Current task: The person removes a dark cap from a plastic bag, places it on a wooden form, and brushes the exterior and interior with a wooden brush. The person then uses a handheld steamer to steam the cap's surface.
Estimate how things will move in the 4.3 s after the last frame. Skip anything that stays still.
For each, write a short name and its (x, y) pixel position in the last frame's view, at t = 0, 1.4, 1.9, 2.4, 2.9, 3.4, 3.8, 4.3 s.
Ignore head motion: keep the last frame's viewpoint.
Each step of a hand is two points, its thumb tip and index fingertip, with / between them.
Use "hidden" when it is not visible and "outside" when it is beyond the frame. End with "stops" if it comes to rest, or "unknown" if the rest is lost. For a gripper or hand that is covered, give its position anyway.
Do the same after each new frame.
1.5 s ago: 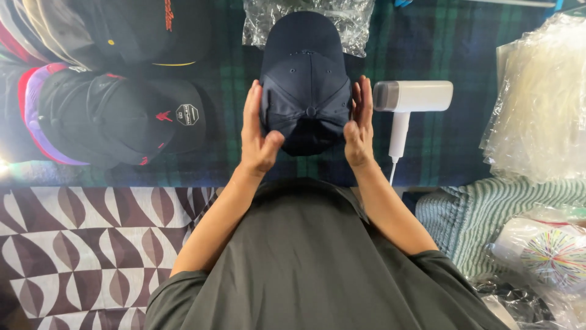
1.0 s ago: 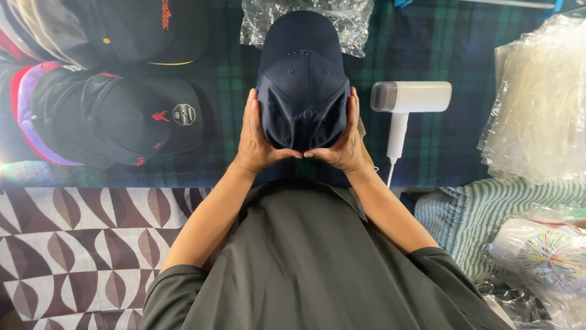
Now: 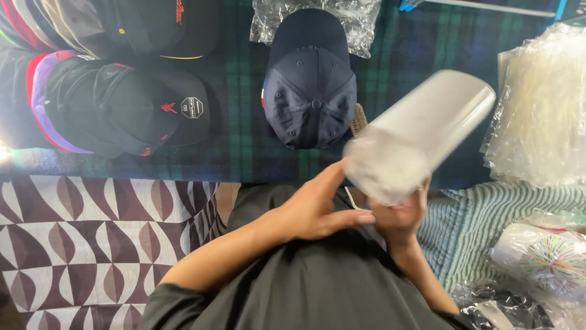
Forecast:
navy baseball cap: (309, 81) (310, 85) (306, 84) (299, 87) (298, 85) (304, 78) (311, 77) (314, 79)
white handheld steamer: (419, 138) (271, 133) (222, 135) (220, 116) (216, 119) (220, 118) (243, 148) (292, 144)
left hand: (368, 217)/(364, 158) (263, 164)/(256, 130) (238, 155)/(235, 155) (235, 139)/(233, 126) (230, 138)/(237, 144) (230, 147)/(228, 148) (238, 161)/(231, 146) (261, 172)/(255, 158)
right hand: (377, 195)/(398, 172) (308, 49)/(294, 54) (307, 50)/(294, 54) (300, 56)/(295, 52) (299, 53)/(295, 53) (303, 52)/(295, 50) (309, 50)/(297, 52) (303, 52)/(295, 51)

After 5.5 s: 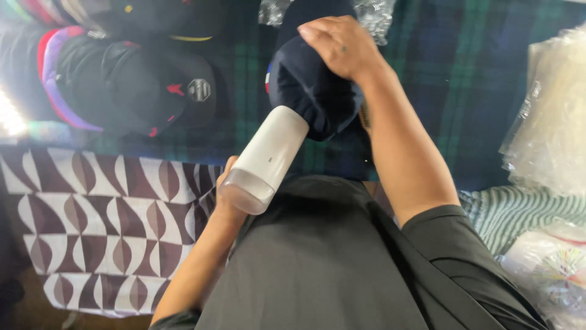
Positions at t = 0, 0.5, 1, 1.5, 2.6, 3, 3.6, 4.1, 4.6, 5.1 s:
white handheld steamer: (265, 159) (263, 153) (251, 141) (258, 149) (237, 126) (256, 154) (264, 108) (287, 133) (277, 160) (266, 166)
left hand: (260, 169)/(251, 163) (270, 161)/(264, 154) (265, 157)/(260, 146) (270, 161)/(267, 149) (254, 146)/(257, 146) (284, 157)/(268, 139) (263, 138)/(247, 103) (266, 160)/(256, 150) (264, 168)/(255, 161) (260, 168)/(251, 166)

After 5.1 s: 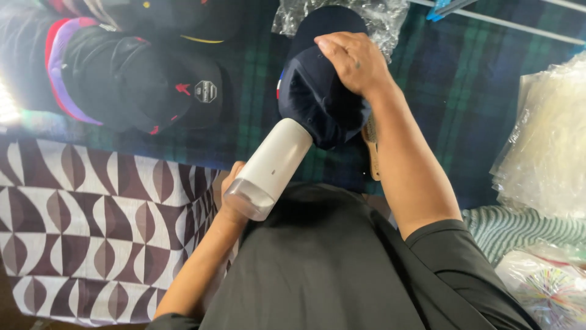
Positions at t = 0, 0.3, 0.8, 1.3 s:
white handheld steamer: (268, 169) (270, 169) (298, 131) (281, 162)
left hand: (262, 171)/(253, 167) (259, 174)/(251, 173) (275, 152)/(264, 137) (260, 178)/(255, 170)

